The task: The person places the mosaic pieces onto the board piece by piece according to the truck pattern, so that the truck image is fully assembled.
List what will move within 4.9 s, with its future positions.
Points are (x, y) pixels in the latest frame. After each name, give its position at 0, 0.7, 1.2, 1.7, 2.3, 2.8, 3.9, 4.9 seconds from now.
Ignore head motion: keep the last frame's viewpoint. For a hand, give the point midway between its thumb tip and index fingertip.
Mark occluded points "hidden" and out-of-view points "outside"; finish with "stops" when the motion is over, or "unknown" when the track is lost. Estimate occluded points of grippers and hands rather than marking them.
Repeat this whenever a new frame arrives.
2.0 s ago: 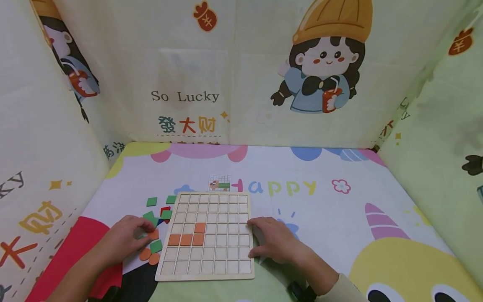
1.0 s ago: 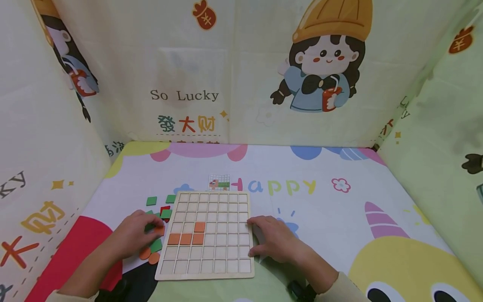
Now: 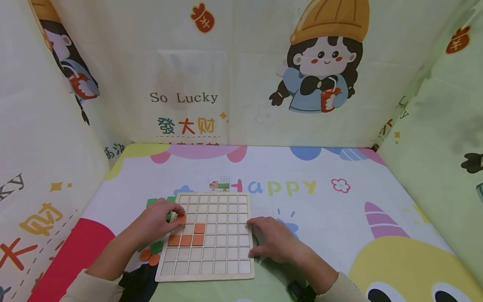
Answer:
orange square tile: (180, 220) (195, 218) (200, 217) stops
left hand: (182, 224) (197, 220) (201, 220) (203, 220) (203, 220) (203, 220) (189, 212) (162, 213)

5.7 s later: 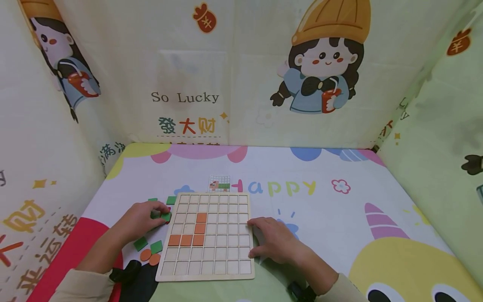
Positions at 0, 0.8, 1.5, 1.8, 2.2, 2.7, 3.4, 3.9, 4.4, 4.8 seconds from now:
green square tile: (166, 217) (162, 227) stops
left hand: (165, 221) (161, 233) (167, 221) stops

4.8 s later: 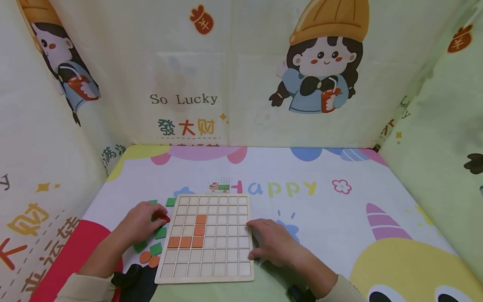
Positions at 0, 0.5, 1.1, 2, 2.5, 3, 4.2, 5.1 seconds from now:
red quarter-circle tile: (165, 219) (165, 218) (165, 217) (166, 216) (167, 215) (177, 215) (191, 217) (191, 218)
left hand: (164, 224) (164, 224) (165, 222) (166, 222) (167, 221) (179, 220) (191, 221) (191, 222)

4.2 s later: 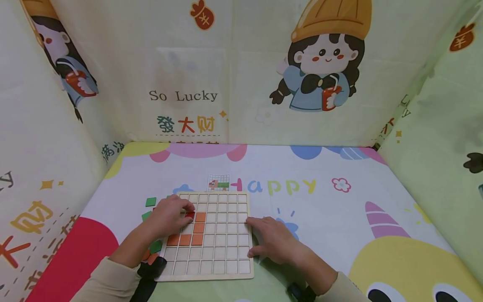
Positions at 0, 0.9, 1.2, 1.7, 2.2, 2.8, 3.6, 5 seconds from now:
left hand: (191, 219) (190, 220) (190, 220) (191, 221) (191, 221) (181, 216) (158, 214) (154, 214)

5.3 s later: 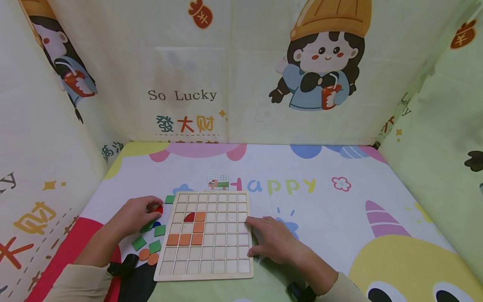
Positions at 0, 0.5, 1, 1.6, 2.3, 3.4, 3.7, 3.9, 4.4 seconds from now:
red quarter-circle tile: (158, 209) (160, 211) (162, 212) (162, 211) (161, 213) (164, 212) (167, 217) (170, 219) (174, 223)
left hand: (158, 214) (158, 215) (159, 215) (162, 216) (161, 217) (162, 218) (166, 223) (168, 226) (174, 230)

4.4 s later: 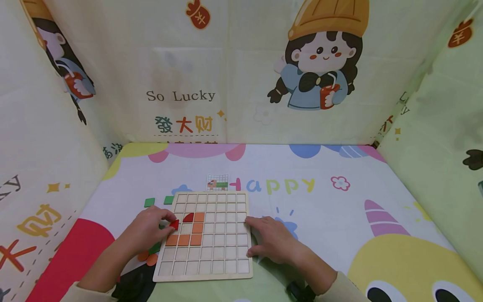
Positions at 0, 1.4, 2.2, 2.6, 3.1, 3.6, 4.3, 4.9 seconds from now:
left hand: (174, 231) (176, 234) (176, 233) (175, 232) (159, 223) (154, 227) stops

